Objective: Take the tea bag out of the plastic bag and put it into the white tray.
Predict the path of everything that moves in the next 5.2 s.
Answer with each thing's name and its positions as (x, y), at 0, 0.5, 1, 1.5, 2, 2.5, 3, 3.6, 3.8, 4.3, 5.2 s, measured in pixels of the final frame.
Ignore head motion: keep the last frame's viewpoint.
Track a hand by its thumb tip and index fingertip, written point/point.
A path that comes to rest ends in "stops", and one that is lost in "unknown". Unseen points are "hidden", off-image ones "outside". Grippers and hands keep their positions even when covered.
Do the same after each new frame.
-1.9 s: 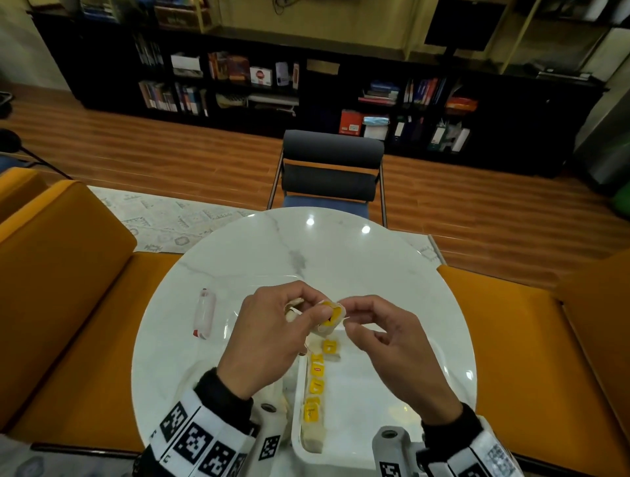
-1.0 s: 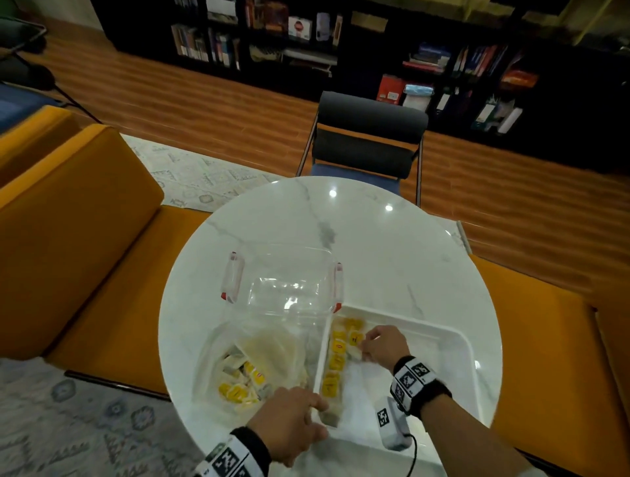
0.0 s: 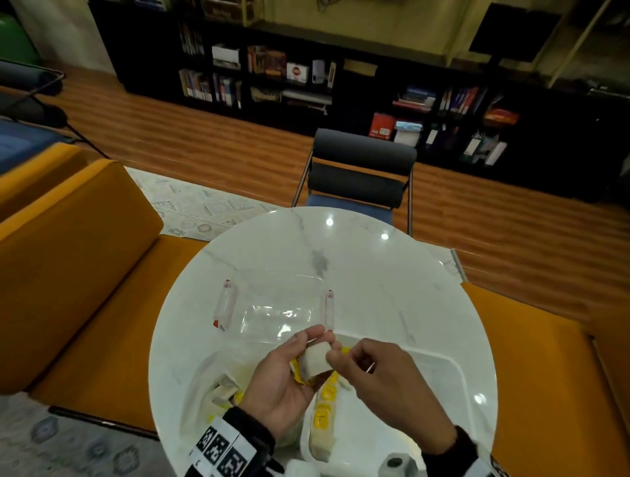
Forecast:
tea bag with yellow tag: (316, 360) (329, 345) (360, 328) (411, 330) (348, 344) (354, 353) (358, 350) (350, 342) (360, 337) (349, 384) (343, 391)
tea bag with yellow tag: hidden (299, 370) (314, 384) (303, 365) (295, 349) (307, 356) (317, 347) (309, 338) (316, 335) (302, 359) (274, 405)
left hand: (308, 333)/(326, 330) (304, 342)/(330, 339) (330, 349)/(354, 364) (332, 363)/(333, 371) (328, 338)/(331, 339) (342, 343)/(339, 352) (351, 351)/(337, 360) (343, 330)/(343, 335) (347, 325)/(351, 330) (326, 454)/(321, 451) (292, 359)/(306, 381)
right hand: (327, 352)/(348, 375) (340, 334)/(344, 350) (377, 313)/(378, 324) (408, 311)/(405, 320) (356, 338)/(347, 345) (355, 342)/(350, 333) (364, 328)/(358, 328) (357, 331)/(358, 326) (361, 335)/(367, 351) (350, 395)/(364, 392) (360, 391)/(355, 385)

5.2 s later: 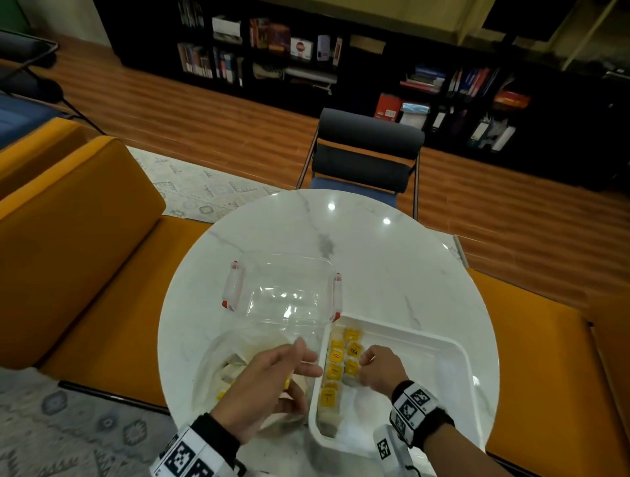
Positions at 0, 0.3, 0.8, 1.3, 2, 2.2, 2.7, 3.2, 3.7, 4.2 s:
tea bag with yellow tag: (286, 383) (289, 362) (332, 341) (359, 325) (357, 331) (362, 336) (366, 317) (357, 378) (354, 377) (352, 377)
left hand: (304, 339)/(317, 361) (296, 324)/(322, 339) (331, 317)/(357, 314) (359, 326)/(350, 327) (360, 322)/(363, 304) (363, 323)/(369, 308) (359, 314)/(362, 294) (346, 434)/(347, 418) (339, 433)/(333, 441) (230, 362)/(228, 371)
right hand: (366, 371)/(362, 366) (369, 353)/(379, 354) (332, 341)/(336, 356) (359, 329)/(356, 334) (348, 340)/(352, 352) (352, 335)/(352, 350) (363, 322)/(362, 325) (363, 386)/(367, 383) (345, 384)/(366, 368) (322, 347)/(328, 352)

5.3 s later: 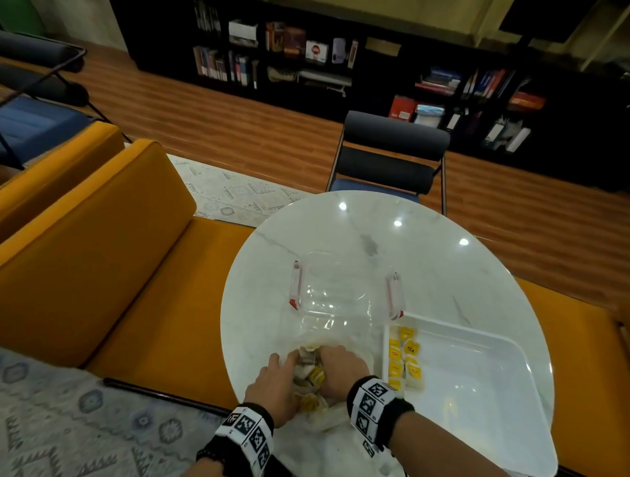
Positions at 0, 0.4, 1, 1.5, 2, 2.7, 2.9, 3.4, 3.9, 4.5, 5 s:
clear plastic bag: (315, 388) (318, 389) (328, 390) (359, 389) stops
bunch of tea bags: hidden (312, 369) (329, 360) (333, 345) (324, 349) (342, 359) (349, 361) (381, 361) (393, 345) (446, 301) (403, 342)
tea bag with yellow tag: hidden hidden hidden hidden hidden hidden hidden (401, 346) (442, 315) (498, 303) (453, 364)
left hand: (301, 396)/(300, 352) (290, 392)/(296, 358) (297, 397)/(296, 354) (296, 301)/(313, 308) (303, 298)/(354, 312) (338, 322)/(357, 324) (345, 327)/(365, 325) (382, 322)/(395, 329) (418, 328)/(414, 324) (484, 301)/(468, 304) (426, 344)/(429, 345)
right hand: (326, 375)/(322, 362) (331, 380)/(332, 386) (336, 371)/(342, 361) (345, 357)/(341, 345) (320, 357)/(328, 343) (355, 356)/(348, 344) (358, 366)/(352, 343) (397, 343)/(398, 327) (432, 318)/(436, 321) (484, 305)/(480, 302) (450, 366)/(460, 373)

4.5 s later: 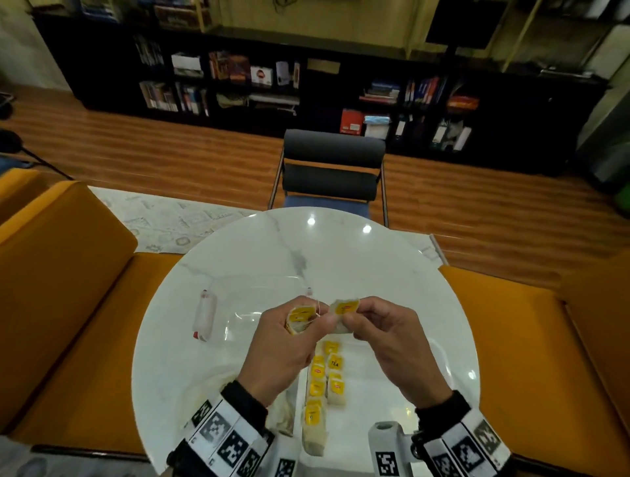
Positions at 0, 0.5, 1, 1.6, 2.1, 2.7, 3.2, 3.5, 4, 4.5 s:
bunch of tea bags: (301, 318) (286, 363) (261, 410) (285, 414) (276, 360) (294, 359) (253, 384) (249, 379) (263, 387) (274, 402)
tea bag with yellow tag: (345, 313) (353, 375) (336, 409) stops
tea bag with yellow tag: hidden hidden hidden (301, 361) (340, 339) (342, 355) (339, 427) (335, 423) stops
left hand: (336, 312)/(327, 317) (308, 361)/(312, 361) (269, 361)/(293, 376) (306, 352)/(327, 390) (302, 351)/(308, 345) (323, 351)/(324, 354) (279, 369)/(285, 372) (271, 363)/(284, 367) (260, 339)/(291, 354) (274, 339)/(303, 361)
right hand: (346, 315)/(340, 313) (354, 378)/(363, 383) (339, 410)/(347, 403) (303, 358)/(312, 367) (346, 336)/(350, 336) (340, 357)/(341, 358) (347, 429)/(350, 428) (340, 425)/(346, 404) (333, 379)/(341, 379) (277, 382)/(286, 381)

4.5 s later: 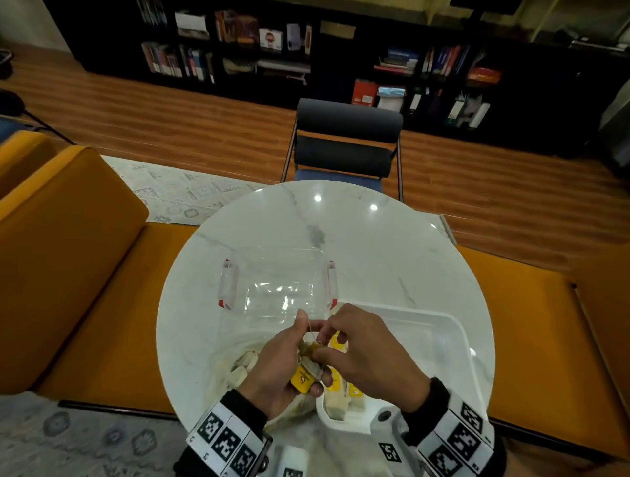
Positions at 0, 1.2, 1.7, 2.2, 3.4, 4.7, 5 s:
bunch of tea bags: (306, 369) (312, 336) (324, 327) (331, 342) (297, 354) (258, 382) (238, 345)
tea bag with yellow tag: (311, 351) (365, 301) (373, 319) (374, 347) (354, 391) (355, 401) (355, 401)
tea bag with yellow tag: hidden hidden hidden hidden hidden (289, 320) (285, 333)
left hand: (305, 309)/(333, 331) (320, 313)/(340, 310) (353, 305)/(349, 315) (357, 339)/(355, 340) (318, 335)/(325, 350) (281, 332)/(291, 331) (245, 312)/(262, 301)
right hand: (311, 350)/(320, 350) (365, 299)/(373, 289) (373, 314)/(377, 297) (371, 351)/(375, 347) (359, 392)/(359, 396) (295, 312)/(290, 306) (285, 326)/(280, 326)

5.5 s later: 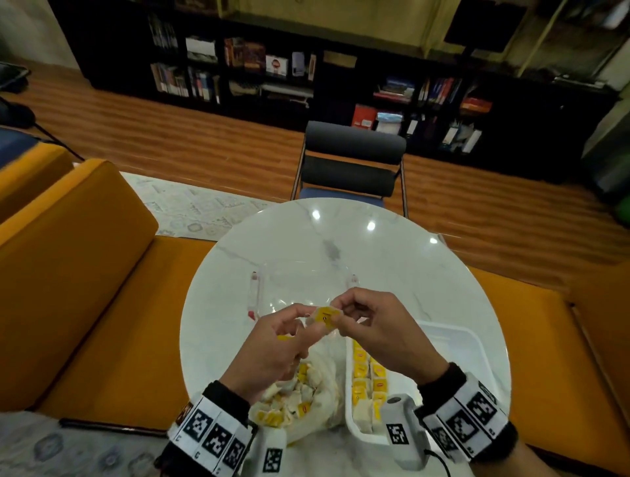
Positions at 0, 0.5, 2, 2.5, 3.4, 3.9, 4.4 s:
bunch of tea bags: (285, 337) (283, 329) hidden (362, 389) (350, 356) (345, 352) (361, 321)
tea bag with yellow tag: (326, 318) (322, 318) (390, 337) (392, 339) hidden hidden (403, 342)
tea bag with yellow tag: hidden hidden hidden hidden hidden (353, 341) (395, 296)
left hand: (326, 321)/(325, 317) (319, 315)/(320, 321) (407, 417)/(400, 423) (370, 340)/(384, 361) (371, 304)/(371, 324) (373, 322)/(381, 324) (379, 285)/(394, 295)
right hand: (329, 314)/(330, 316) (333, 310)/(327, 299) (387, 347)/(398, 353) (389, 352)/(384, 356) (359, 379)/(355, 349) (356, 348)/(357, 345) (402, 300)/(410, 299)

